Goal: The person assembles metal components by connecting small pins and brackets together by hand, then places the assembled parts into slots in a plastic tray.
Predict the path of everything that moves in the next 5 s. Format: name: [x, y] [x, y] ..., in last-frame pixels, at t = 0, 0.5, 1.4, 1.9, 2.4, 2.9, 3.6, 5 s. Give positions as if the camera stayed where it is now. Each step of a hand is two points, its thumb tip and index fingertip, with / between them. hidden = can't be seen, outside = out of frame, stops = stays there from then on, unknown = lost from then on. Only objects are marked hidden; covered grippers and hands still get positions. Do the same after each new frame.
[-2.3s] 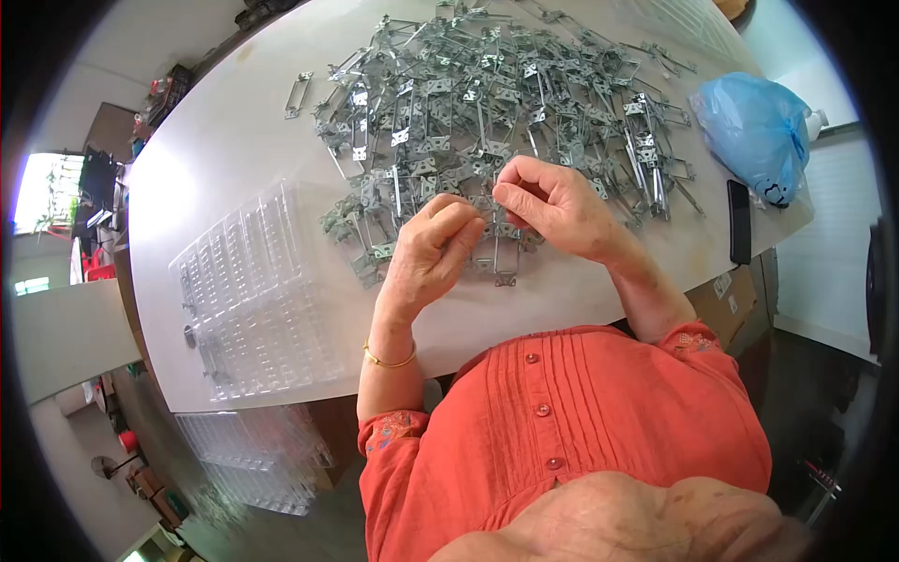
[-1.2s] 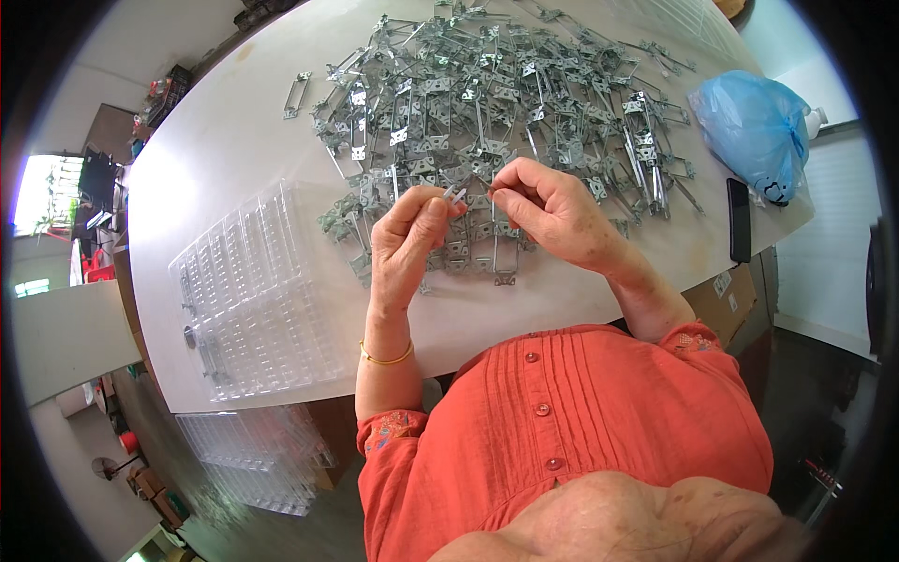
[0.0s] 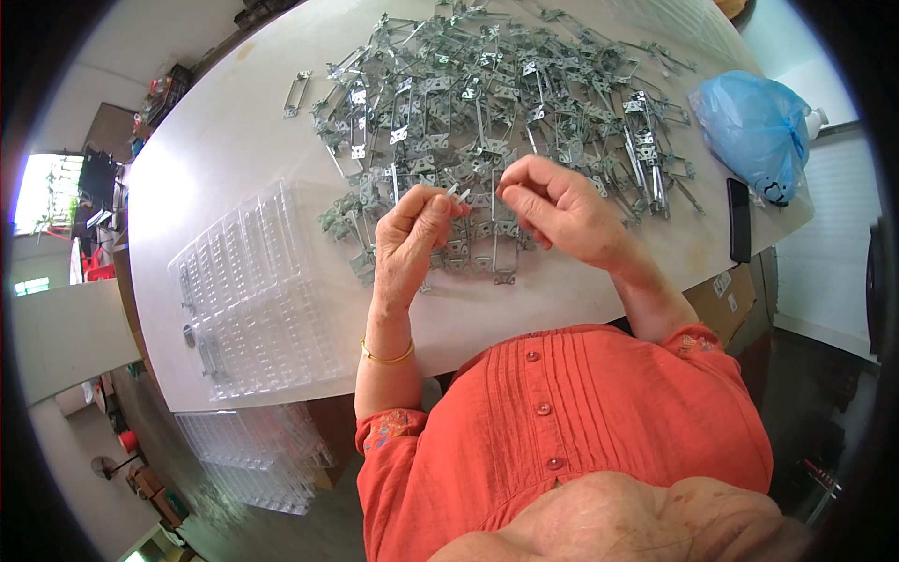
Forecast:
rectangular metal bracket: [462, 194] [471, 205] [489, 201] [489, 192] [484, 193] [467, 197] [466, 206] [183, 293]
thin metal pin: [496, 190] [484, 195] [501, 191] [508, 189] [494, 200] [523, 167] [508, 172] [436, 330]
left hand: [440, 196]/[457, 201] [462, 211]/[469, 214] [481, 222]/[484, 217] [484, 211]/[482, 196] [476, 204]/[474, 194] [462, 200]/[464, 189] [466, 210]/[470, 193] [195, 300]/[195, 302]
right hand: [511, 187]/[507, 195] [493, 198]/[492, 205] [524, 176]/[511, 179] [528, 189]/[522, 182] [511, 209]/[508, 201] [526, 187]/[517, 180] [516, 187]/[509, 180] [446, 330]/[442, 325]

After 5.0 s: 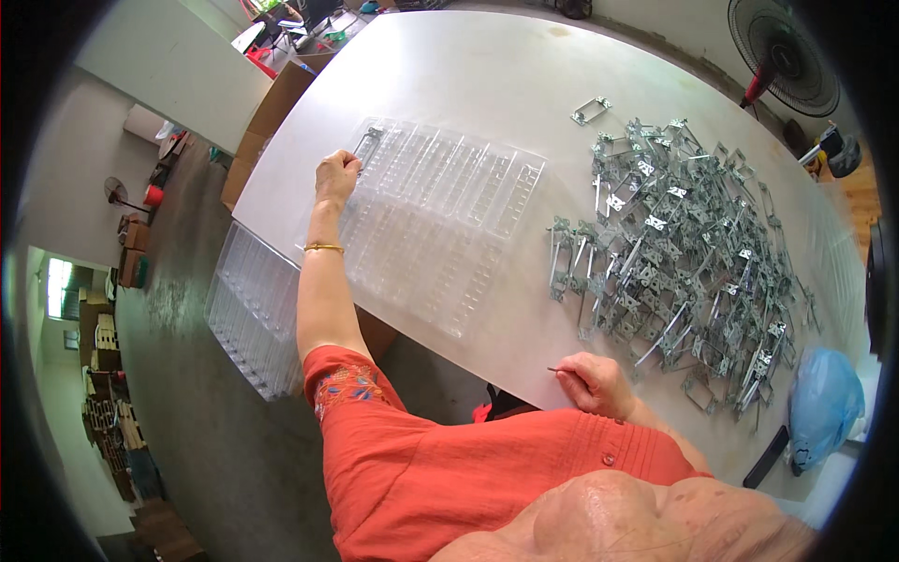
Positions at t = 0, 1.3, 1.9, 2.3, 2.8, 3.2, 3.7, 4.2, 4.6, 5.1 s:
thin metal pin: [555, 370] [555, 366] [549, 370] [547, 369] [541, 381] [540, 389] [537, 393] [526, 391] [527, 389] [540, 384]
left hand: [358, 161]/[355, 162] [361, 162]/[363, 161] [353, 159]/[351, 155] [457, 175]/[454, 171] [581, 247]/[578, 243] [620, 261]/[614, 256] [671, 273]/[665, 268] [701, 325]/[717, 302] [704, 326]/[721, 308] [680, 234]/[680, 249]
right hand: [561, 376]/[563, 370] [560, 374]/[563, 367] [558, 376]/[560, 369] [556, 377]/[558, 370] [550, 388]/[551, 382] [550, 398]/[552, 390] [547, 402]/[556, 395] [539, 401]/[545, 393] [536, 401]/[542, 389] [550, 391]/[546, 384]

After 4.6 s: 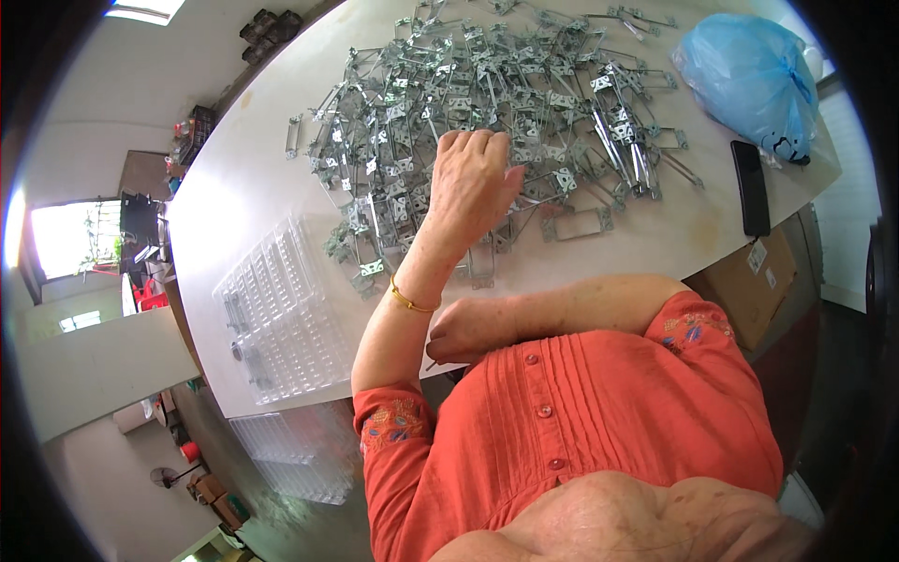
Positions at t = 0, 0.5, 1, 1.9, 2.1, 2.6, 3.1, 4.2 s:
thin metal pin: [431, 365] [432, 355] [404, 261] [395, 191] [398, 197] [413, 196] [412, 157] [412, 195]
rectangular metal bracket: hidden [386, 190] [399, 224] [388, 204] [395, 205] [410, 207] stops
left hand: [512, 172]/[508, 141] [368, 167]/[385, 172] [361, 196]/[375, 197] [382, 208]/[391, 203] [406, 212]/[404, 209] [424, 215]/[415, 212] [397, 220]/[408, 215] [409, 225]/[412, 221]
right hand: [446, 366]/[446, 352] [444, 353]/[440, 349] [418, 282]/[416, 278] [415, 191]/[407, 186] [414, 195]/[403, 183] [425, 197]/[424, 193] [421, 164]/[421, 164] [419, 185]/[420, 202]

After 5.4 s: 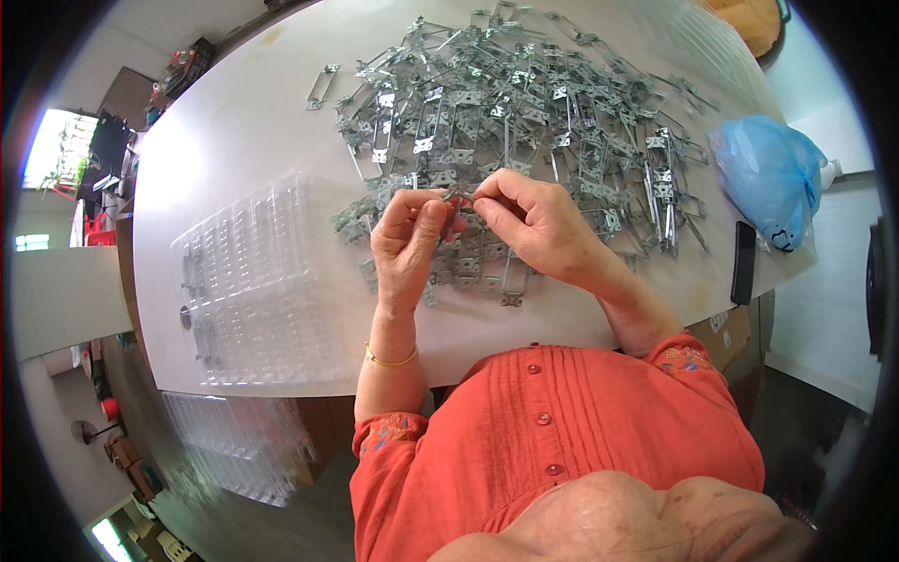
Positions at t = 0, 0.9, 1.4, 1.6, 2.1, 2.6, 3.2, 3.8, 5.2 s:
thin metal pin: [468, 198] [459, 208] [484, 169] [489, 187] [497, 190] [482, 191] [492, 196] [510, 183] [490, 198]
rectangular metal bracket: [449, 198] [406, 203] [430, 193] [453, 201] [466, 207] [461, 203] [469, 212] [494, 230] [480, 218]
left hand: [438, 204]/[444, 200] [386, 210]/[392, 199] [404, 210]/[401, 170] [394, 208]/[419, 181] [451, 208]/[470, 219] [443, 205]/[462, 205] [467, 225]/[470, 229] [490, 246]/[490, 248] [466, 235]/[470, 244]
right hand: [483, 207]/[482, 207] [465, 212]/[466, 221] [491, 183]/[482, 182] [503, 196]/[507, 187] [503, 204]/[507, 194] [499, 202]/[505, 200] [501, 198]/[493, 193] [514, 189]/[515, 194] [511, 193]/[490, 198]

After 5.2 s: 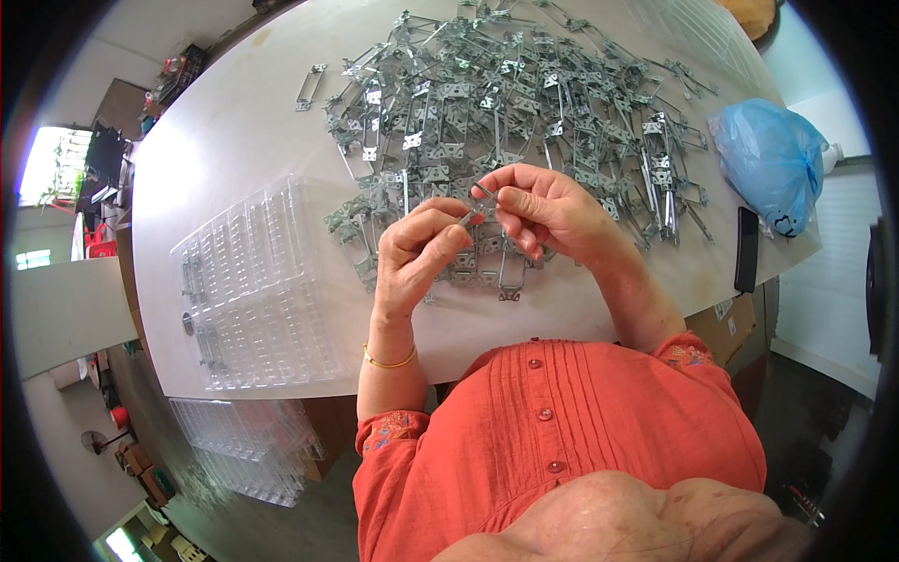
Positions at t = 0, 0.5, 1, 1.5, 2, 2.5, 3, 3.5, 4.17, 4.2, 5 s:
thin metal pin: [483, 191] [506, 185] [481, 193] [487, 196] [511, 179] [536, 161] [498, 211] [530, 158] [531, 151] [532, 151] [444, 330]
rectangular metal bracket: [473, 212] [501, 240] [459, 202] [472, 209] [454, 217] [489, 205] [472, 209] [486, 196] [491, 204] [492, 204] [209, 323]
left hand: [460, 230]/[464, 239] [486, 252]/[482, 257] [443, 207]/[461, 205] [468, 227]/[467, 232] [470, 217]/[471, 221] [493, 223]/[490, 216] [482, 212]/[476, 198] [479, 208]/[482, 198] [497, 206]/[496, 191] [497, 206]/[496, 189] [225, 322]/[223, 320]
right hand: [504, 186]/[484, 191] [505, 187]/[505, 199] [499, 204]/[491, 203] [496, 196]/[490, 207] [514, 198]/[512, 207] [541, 175]/[529, 172] [510, 216]/[505, 209] [532, 173]/[523, 166] [535, 167]/[527, 162] [535, 169]/[528, 164] [452, 322]/[449, 319]

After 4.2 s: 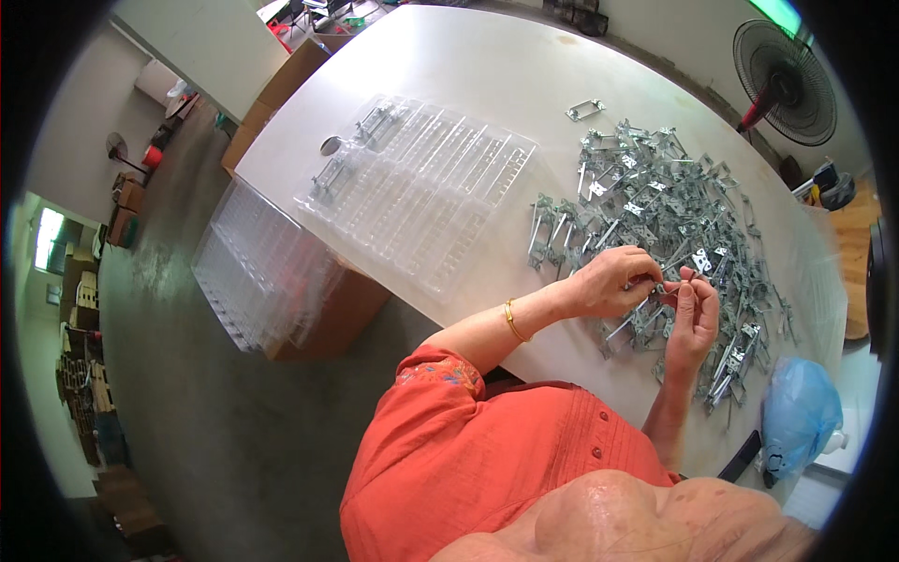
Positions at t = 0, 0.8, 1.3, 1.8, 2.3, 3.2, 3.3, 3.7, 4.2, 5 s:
thin metal pin: [692, 277] [545, 337] [535, 336] [534, 337] [527, 338] [519, 349] [513, 355] [504, 366] [498, 363] hidden
rectangular metal bracket: [652, 285] [402, 156] [352, 175] stops
left hand: [652, 289]/[660, 279] [392, 173]/[391, 170] [339, 186]/[341, 183] [346, 190]/[346, 187] [348, 186]/[346, 181] [551, 230]/[540, 228] [569, 237]/[558, 233] [631, 299]/[626, 287] [672, 266]/[667, 249] [677, 267]/[665, 245]
right hand: [686, 288]/[684, 282] [554, 337]/[557, 332] [541, 346]/[544, 340] [541, 345]/[543, 341] [537, 345]/[538, 339] [529, 358]/[534, 352] [523, 364]/[529, 357] [517, 375]/[521, 368] [508, 373]/[517, 367] [506, 366]/[501, 349]

